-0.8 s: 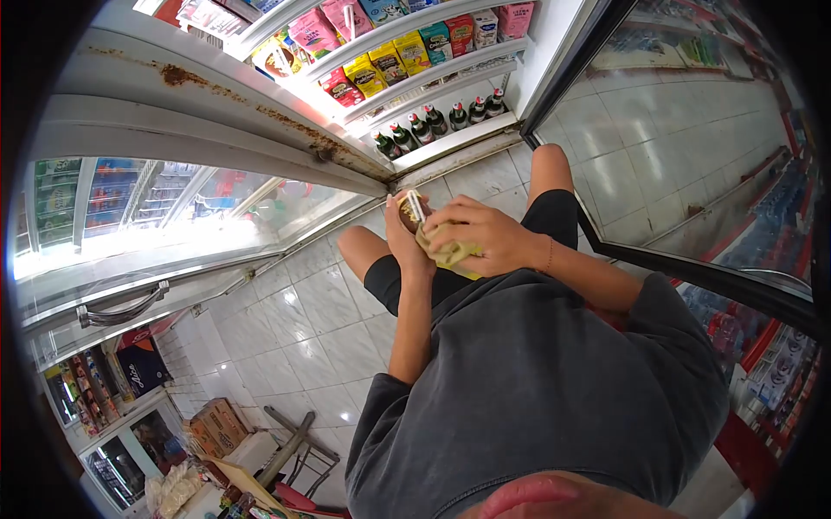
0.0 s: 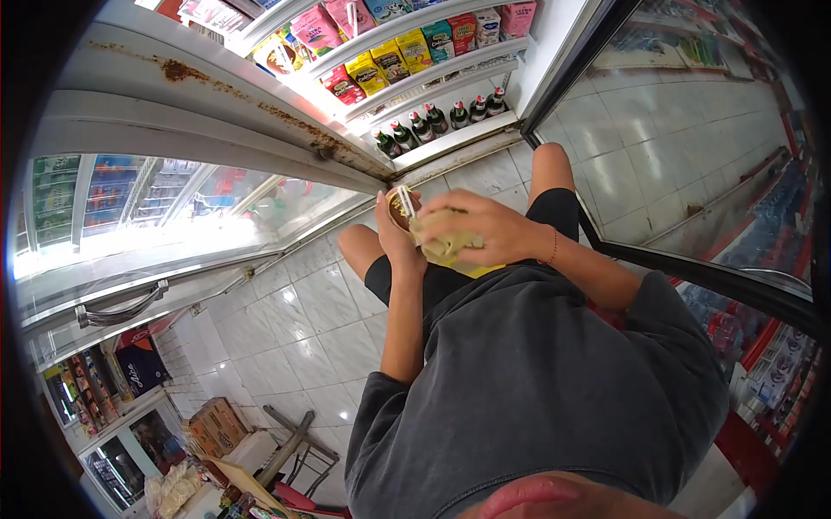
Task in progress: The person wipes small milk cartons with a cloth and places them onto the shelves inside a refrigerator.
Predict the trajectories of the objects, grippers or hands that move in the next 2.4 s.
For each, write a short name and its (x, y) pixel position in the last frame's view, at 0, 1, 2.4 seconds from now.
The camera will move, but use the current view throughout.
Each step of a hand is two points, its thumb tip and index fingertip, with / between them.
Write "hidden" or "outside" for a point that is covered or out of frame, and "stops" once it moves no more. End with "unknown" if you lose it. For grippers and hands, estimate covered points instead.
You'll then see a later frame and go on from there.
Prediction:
small yellow and brown milk carton: (404, 208) (407, 213) (431, 268)
yellow-green cloth: (445, 240) (457, 241) (465, 237)
left hand: (378, 196)/(403, 190) (373, 202)/(402, 191) (402, 248)/(422, 244)
right hand: (461, 259)/(434, 249) (466, 257)/(444, 237) (477, 241)/(460, 207)

